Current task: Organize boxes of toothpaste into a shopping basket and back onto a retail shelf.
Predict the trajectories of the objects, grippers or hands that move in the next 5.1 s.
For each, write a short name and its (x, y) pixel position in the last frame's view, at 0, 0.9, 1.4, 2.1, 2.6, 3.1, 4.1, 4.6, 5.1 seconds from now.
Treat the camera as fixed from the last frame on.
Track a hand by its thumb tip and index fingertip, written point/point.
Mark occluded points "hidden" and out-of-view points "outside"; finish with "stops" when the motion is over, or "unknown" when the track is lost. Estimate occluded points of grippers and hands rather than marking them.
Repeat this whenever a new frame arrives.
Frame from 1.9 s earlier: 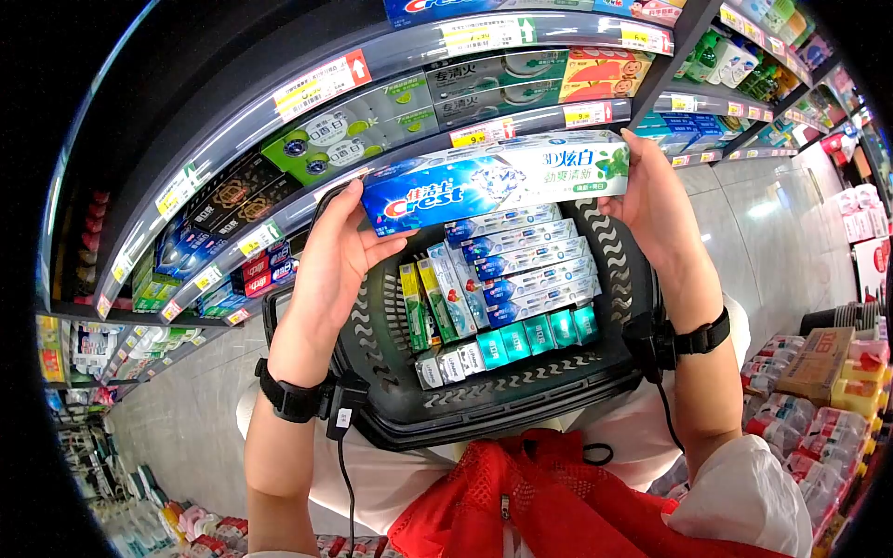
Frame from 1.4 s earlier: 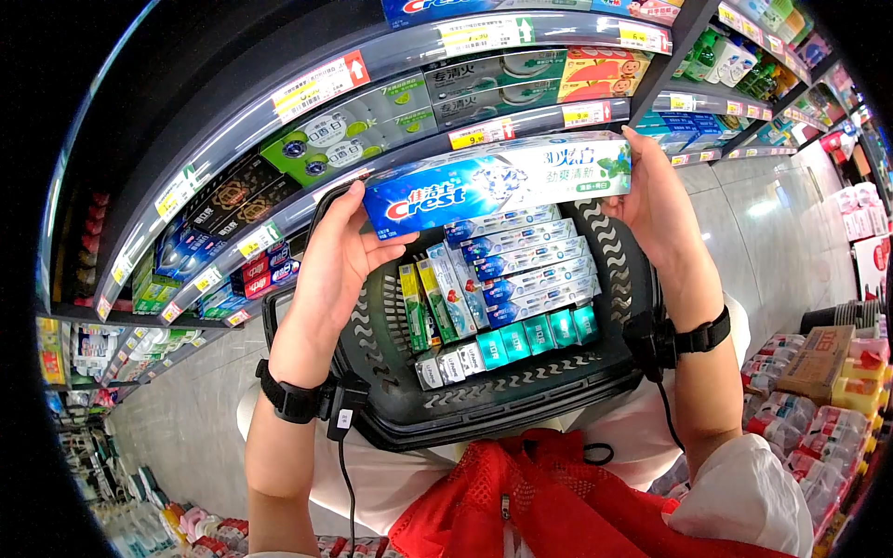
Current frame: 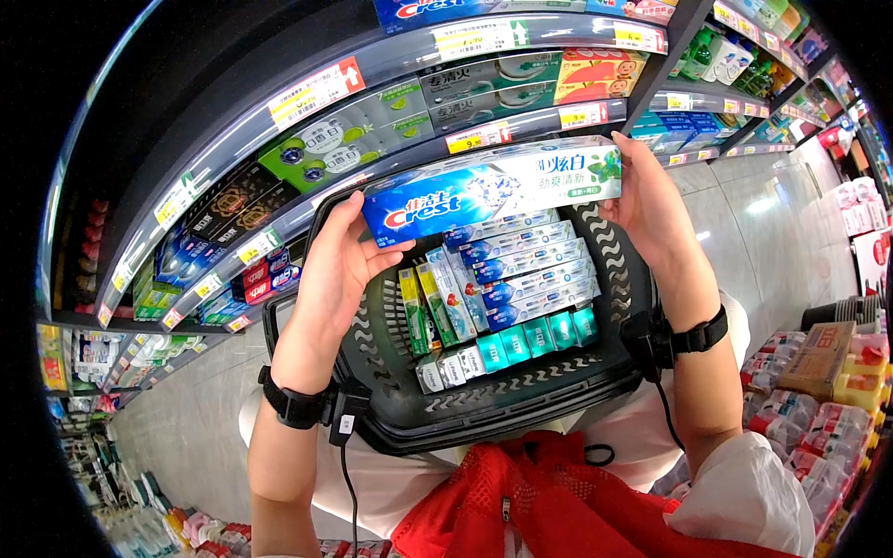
blue and white Crest toothpaste box: (491, 190) (496, 185) (489, 184) (487, 186) (499, 178) (495, 183) (464, 186) (470, 193) (475, 183)
left hand: (357, 189)/(387, 194) (361, 197)/(388, 192) (345, 189)/(381, 186) (334, 190)/(371, 184) (353, 203)/(386, 195) (349, 200)/(386, 194) (313, 192)/(340, 180) (318, 192)/(345, 187) (320, 191)/(345, 177)
right hand: (618, 133)/(595, 147) (624, 131)/(600, 140) (621, 130)/(595, 145) (617, 134)/(591, 148) (637, 126)/(612, 124) (632, 134)/(604, 131) (599, 157)/(575, 143) (602, 158)/(577, 150) (615, 150)/(592, 134)

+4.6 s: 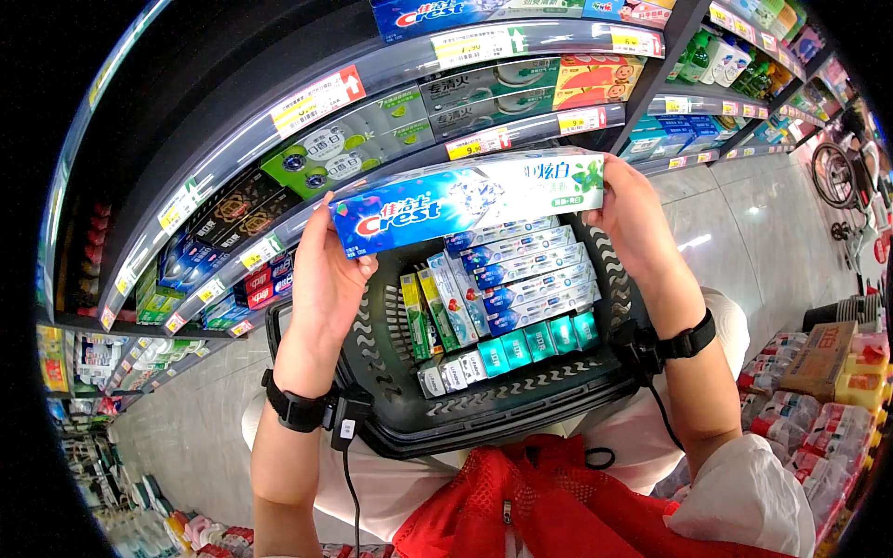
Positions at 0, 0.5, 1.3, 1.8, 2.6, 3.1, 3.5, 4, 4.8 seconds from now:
left hand: (320, 199)/(346, 194) (322, 199)/(347, 185) (325, 198)/(356, 188) (309, 192)/(344, 178) (325, 199)/(363, 192) (323, 198)/(363, 199) (332, 201)/(364, 203) (345, 200)/(380, 197) (349, 210)/(385, 211)
right hand: (599, 163)/(574, 156) (612, 156)/(589, 140) (616, 158)/(591, 142) (593, 178)/(572, 158) (608, 173)/(584, 147) (593, 183)/(565, 167) (612, 165)/(586, 148) (635, 158)/(606, 134) (622, 162)/(591, 150)

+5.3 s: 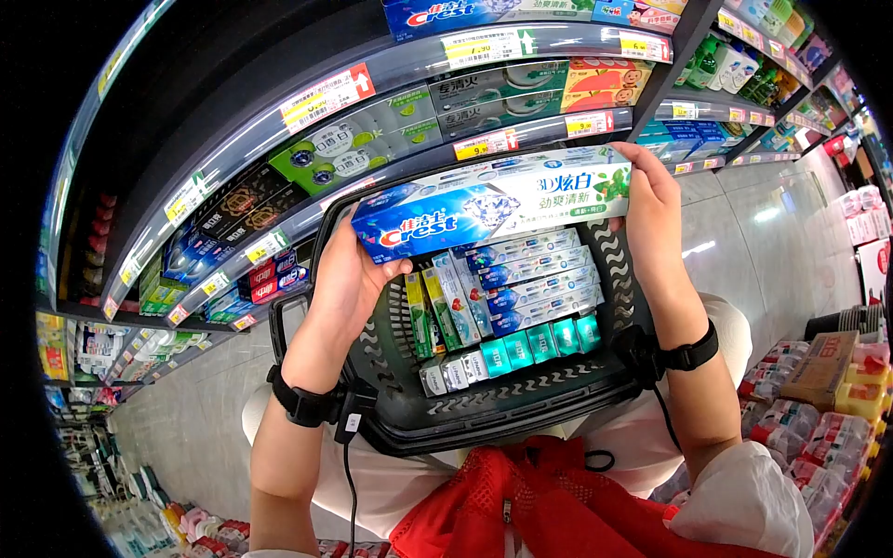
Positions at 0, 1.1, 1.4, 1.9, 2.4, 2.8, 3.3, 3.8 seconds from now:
blue and white Crest toothpaste box: (491, 201) (495, 207) (473, 211) (441, 98) outside outside outside outside
left hand: (355, 202)/(389, 202) (356, 192)/(404, 198) (379, 200)/(384, 184) (367, 235)/(309, 168) (377, 227)/(377, 179) (388, 236)/(398, 200) (395, 246)/(407, 213) (400, 254)/(412, 225)
right hand: (632, 165)/(602, 145) (628, 164)/(606, 158) (585, 170)/(583, 175) (531, 90)/(504, 58) outside outside (325, 19)/outside (328, 5)/outside

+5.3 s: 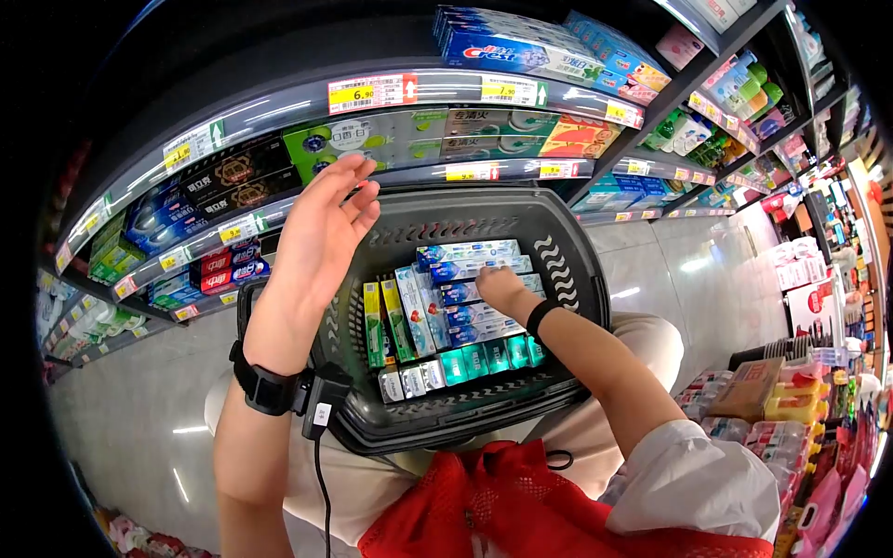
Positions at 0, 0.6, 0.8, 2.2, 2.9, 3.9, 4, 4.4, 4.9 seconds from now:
blue and white Crest toothpaste box: (490, 289) (466, 239) (481, 259) (532, 189) (532, 195) (543, 192) (543, 192) (544, 200) (545, 203)
left hand: (348, 169)/(360, 154) (379, 188)/(393, 182) (441, 213)/(439, 204) (424, 208)/(408, 176) (417, 203)/(395, 170) (423, 205)/(405, 175) (425, 204)/(406, 174) (415, 199)/(414, 183) (425, 205)/(417, 183)
right hand: (486, 286)/(486, 281) (475, 249)/(481, 228) (502, 232)/(481, 231) (610, 179)/(590, 168) (612, 177)/(592, 172) (627, 180)/(610, 160) (627, 180)/(609, 161) (625, 176)/(602, 168) (622, 177)/(598, 172)

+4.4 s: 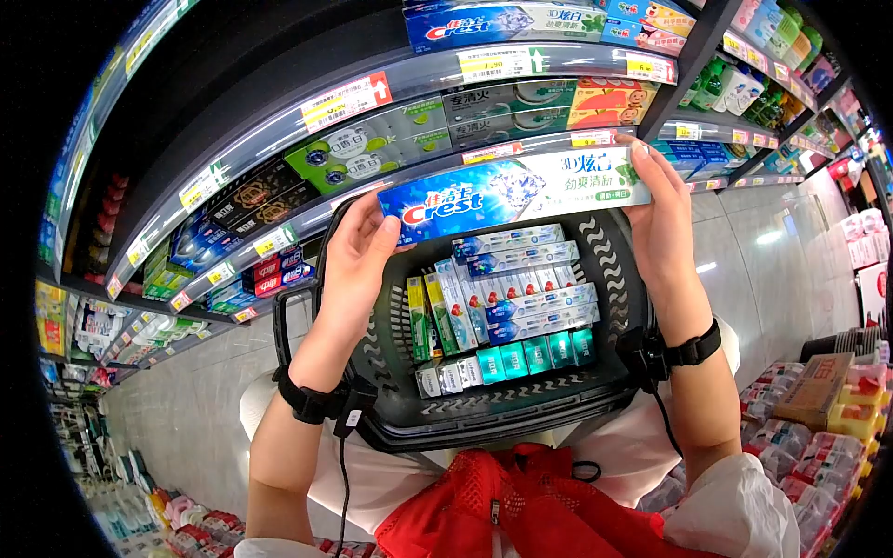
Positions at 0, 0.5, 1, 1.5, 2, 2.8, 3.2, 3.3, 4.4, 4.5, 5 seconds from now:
blue and white Crest toothpaste box: (512, 193) (514, 196) (514, 189) (518, 197) (515, 198) (481, 217) (491, 204) (463, 76) outside outside outside
left hand: (387, 209)/(394, 189) (395, 214)/(396, 188) (401, 218)/(390, 186) (400, 219)/(401, 195) (393, 213)/(400, 201) (385, 238)/(395, 214) (370, 262)/(351, 242) (326, 229)/(267, 178) (340, 227)/(341, 188) (340, 227)/(340, 186) (355, 233)/(355, 193)
right hand: (641, 143)/(616, 135) (639, 144)/(613, 141) (641, 148)/(625, 124) (645, 144)/(624, 134) (640, 144)/(619, 140) (553, 236)/(535, 183) (534, 195)/(494, 152) (503, 79)/(456, 33) outside outside (369, 4)/outside

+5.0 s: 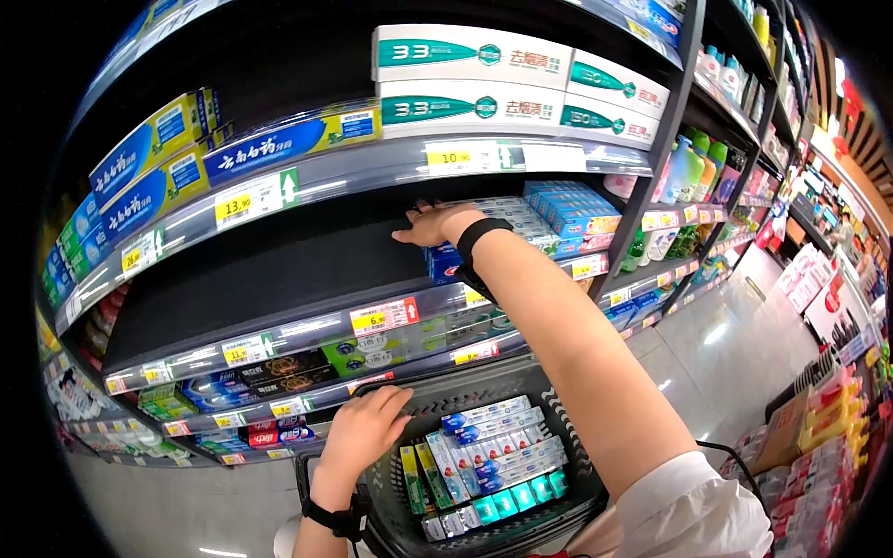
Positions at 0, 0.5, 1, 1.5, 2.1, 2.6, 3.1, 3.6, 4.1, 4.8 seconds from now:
blue and white Crest toothpaste box: (519, 458) (519, 458) (519, 458) (519, 458) (522, 455) (512, 446) (493, 398) (484, 370) (504, 360) (482, 362)
left hand: (406, 418)/(407, 392) (408, 419)/(408, 396) (410, 420)/(410, 398) (420, 437)/(424, 416) (505, 476)/(508, 446) (496, 446)/(487, 441) (416, 374)/(441, 368) (434, 402)/(402, 354) (443, 403)/(412, 356) (425, 402)/(385, 348)
right hand: (400, 229)/(413, 206) (410, 209)/(433, 190) (421, 244)/(426, 210) (507, 381)/(510, 333) (565, 359)/(578, 338) (559, 363)/(572, 346) (567, 340)/(545, 351) (577, 340)/(541, 337) (607, 347)/(561, 316) (586, 356)/(553, 338)

